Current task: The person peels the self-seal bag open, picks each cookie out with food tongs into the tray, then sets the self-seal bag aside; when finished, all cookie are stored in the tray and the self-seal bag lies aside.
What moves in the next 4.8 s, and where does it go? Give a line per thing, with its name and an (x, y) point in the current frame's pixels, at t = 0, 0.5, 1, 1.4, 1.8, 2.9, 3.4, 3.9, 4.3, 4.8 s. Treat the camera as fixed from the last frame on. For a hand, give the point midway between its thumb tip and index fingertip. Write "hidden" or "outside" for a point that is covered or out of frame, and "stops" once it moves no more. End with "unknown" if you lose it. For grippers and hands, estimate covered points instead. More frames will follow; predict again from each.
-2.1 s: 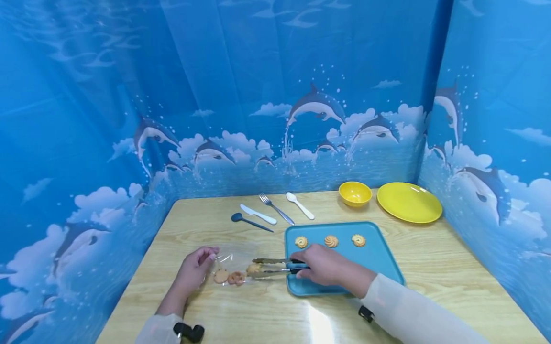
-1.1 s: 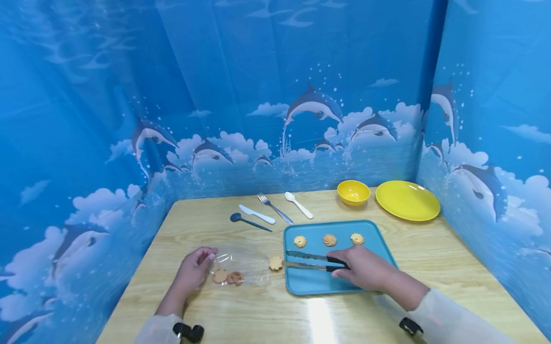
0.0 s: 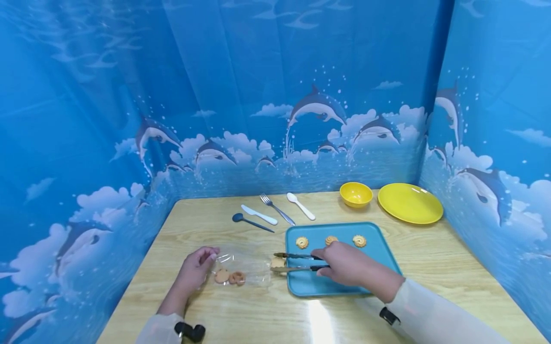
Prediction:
metal food tongs with black grips: (306, 263) (310, 264) (333, 266) (336, 269) (339, 271) (338, 269) (335, 270) (341, 268) (330, 267) (285, 269)
golden flower-shaped cookie: (278, 263) (279, 263) (302, 260) (306, 265) (306, 266) (306, 262) (300, 265) (304, 266) (304, 266) hidden
right hand: (313, 265) (316, 266) (342, 271) (347, 274) (349, 274) (349, 272) (344, 276) (349, 274) (338, 270) (291, 272)

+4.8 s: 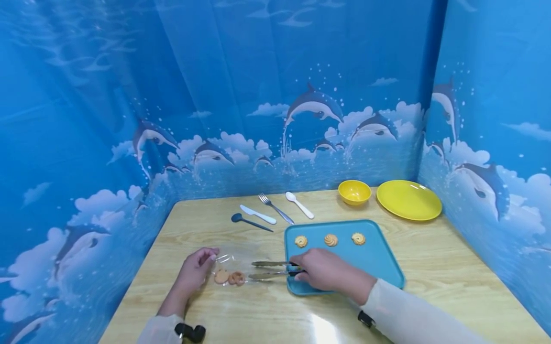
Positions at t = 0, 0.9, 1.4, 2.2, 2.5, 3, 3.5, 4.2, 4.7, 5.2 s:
metal food tongs with black grips: (283, 269) (263, 273) (274, 263) (270, 266) (282, 262) (281, 264) (277, 262) (354, 261) (371, 266) (369, 265)
brown pretzel-shaped cookie: (236, 278) (231, 283) (237, 273) (238, 271) (245, 269) (246, 268) (248, 265) (316, 252) (335, 256) (335, 259)
right hand: (290, 271) (272, 273) (279, 265) (277, 267) (287, 264) (284, 265) (283, 264) (361, 265) (380, 273) (376, 269)

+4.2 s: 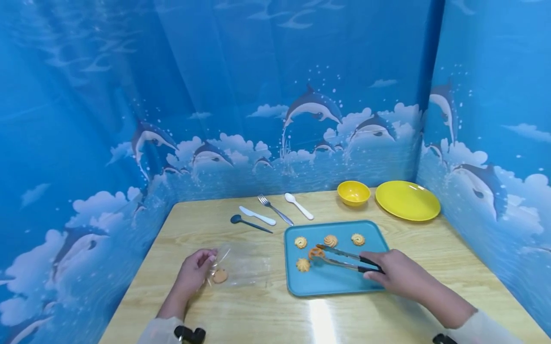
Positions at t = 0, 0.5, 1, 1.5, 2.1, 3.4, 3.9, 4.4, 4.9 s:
metal food tongs with black grips: (354, 262) (371, 267) (368, 265) (299, 259) (260, 263) (266, 263) (306, 259) (366, 261) (395, 265)
brown pretzel-shaped cookie: (316, 253) (335, 257) stops
tan leaf-shaped cookie: (220, 276) (220, 276) (220, 276) (220, 276) (220, 276) (234, 269) (271, 257) (329, 252) (357, 253)
right hand: (361, 266) (380, 273) (375, 270) (306, 263) (266, 265) (273, 263) (315, 261) (376, 266) (407, 272)

